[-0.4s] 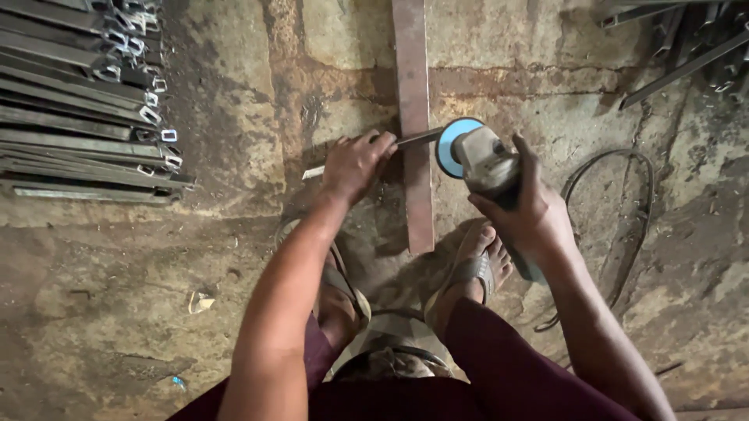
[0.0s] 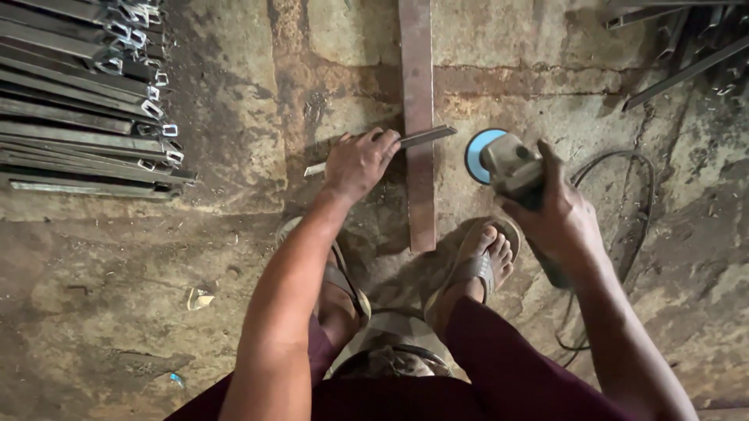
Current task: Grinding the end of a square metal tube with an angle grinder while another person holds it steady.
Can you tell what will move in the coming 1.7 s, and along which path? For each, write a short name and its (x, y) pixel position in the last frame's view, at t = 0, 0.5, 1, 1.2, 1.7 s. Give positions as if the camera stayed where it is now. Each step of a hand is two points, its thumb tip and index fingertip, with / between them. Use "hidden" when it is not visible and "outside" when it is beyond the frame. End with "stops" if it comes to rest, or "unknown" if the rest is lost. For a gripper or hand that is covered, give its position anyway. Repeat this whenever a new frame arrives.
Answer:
angle grinder with blue disc: (523, 191) (523, 175) (517, 185) (505, 178) (501, 185)
right hand: (497, 205)/(547, 141) (498, 187)/(536, 118) (504, 186)/(541, 136) (494, 178)/(528, 129) (491, 185)/(523, 142)

